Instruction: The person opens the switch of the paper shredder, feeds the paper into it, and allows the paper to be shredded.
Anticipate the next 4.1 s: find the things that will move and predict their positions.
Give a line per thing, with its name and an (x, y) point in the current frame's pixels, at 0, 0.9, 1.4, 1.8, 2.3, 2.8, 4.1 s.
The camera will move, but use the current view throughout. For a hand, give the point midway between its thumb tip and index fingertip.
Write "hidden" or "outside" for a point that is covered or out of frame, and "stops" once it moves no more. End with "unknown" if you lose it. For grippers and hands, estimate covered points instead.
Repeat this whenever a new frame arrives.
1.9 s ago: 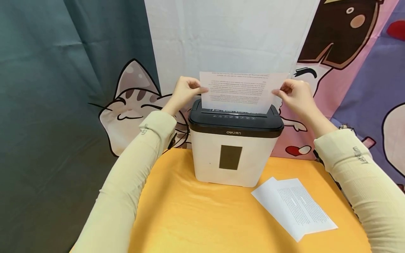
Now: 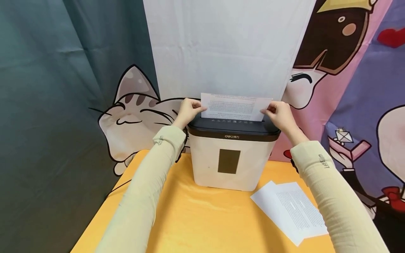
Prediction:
left hand: (205, 108) (204, 111) (208, 111) (207, 112) (208, 115) (202, 118) (219, 176)
right hand: (263, 110) (262, 115) (259, 116) (262, 115) (268, 117) (275, 121) (309, 153)

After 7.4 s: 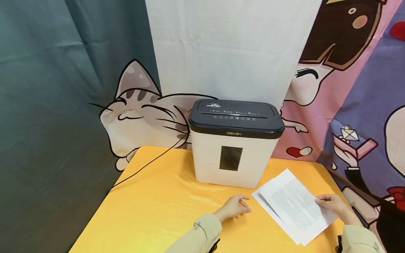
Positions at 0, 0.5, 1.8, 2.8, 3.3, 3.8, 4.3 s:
printed paper sheet: (296, 204) (286, 209) (248, 202) (232, 193) (231, 187) (230, 184) (231, 177)
left hand: (250, 207) (248, 201) (228, 195) (212, 189) (213, 187) (211, 183) (208, 178)
right hand: (317, 203) (302, 199) (265, 192) (258, 192) (253, 190) (252, 187) (255, 180)

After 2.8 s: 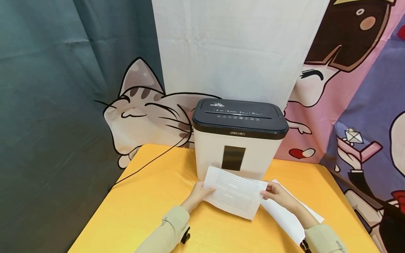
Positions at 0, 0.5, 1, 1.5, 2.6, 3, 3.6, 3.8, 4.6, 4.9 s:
printed paper sheet: (234, 193) (233, 187) (232, 183) (234, 177) (236, 148) (240, 130) (247, 112) (249, 100) (245, 97) (245, 99)
left hand: (215, 189) (215, 186) (213, 182) (210, 177) (207, 147) (212, 130) (212, 113) (215, 103) (210, 98) (212, 102)
right hand: (260, 192) (255, 191) (255, 188) (258, 180) (264, 152) (268, 133) (277, 112) (278, 100) (275, 98) (274, 102)

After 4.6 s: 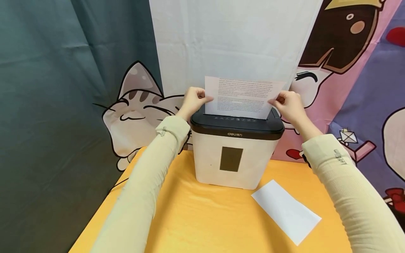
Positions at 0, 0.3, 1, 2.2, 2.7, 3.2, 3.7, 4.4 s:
printed paper sheet: (241, 98) (241, 100) (239, 105) (236, 114) hidden hidden hidden hidden
left hand: (208, 100) (209, 103) (209, 104) (211, 107) (211, 108) (211, 107) (210, 112) (222, 141)
right hand: (271, 99) (269, 103) (266, 109) (264, 112) (263, 113) (266, 114) (270, 120) (296, 139)

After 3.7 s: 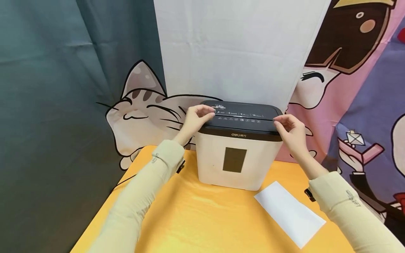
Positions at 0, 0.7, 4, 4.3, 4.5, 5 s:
blank white paper sheet: (290, 214) (290, 214) (283, 214) (274, 213) (269, 211) (253, 205)
left hand: (214, 113) (226, 141) (255, 199) (254, 202) (247, 201) (227, 198)
right hand: (276, 121) (302, 141) unknown

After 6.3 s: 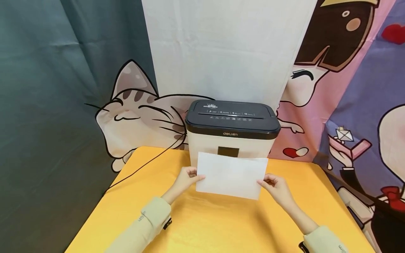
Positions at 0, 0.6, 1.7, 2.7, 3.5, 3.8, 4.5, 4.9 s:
blank white paper sheet: (231, 176) (232, 159) (234, 117) (236, 98) (235, 101) (233, 104) (233, 109) (232, 112)
left hand: (202, 178) (199, 163) (196, 118) (202, 100) (204, 99) (203, 100) (203, 103) (205, 104)
right hand: (260, 183) (266, 166) (270, 125) (268, 102) (265, 107) (263, 111) stops

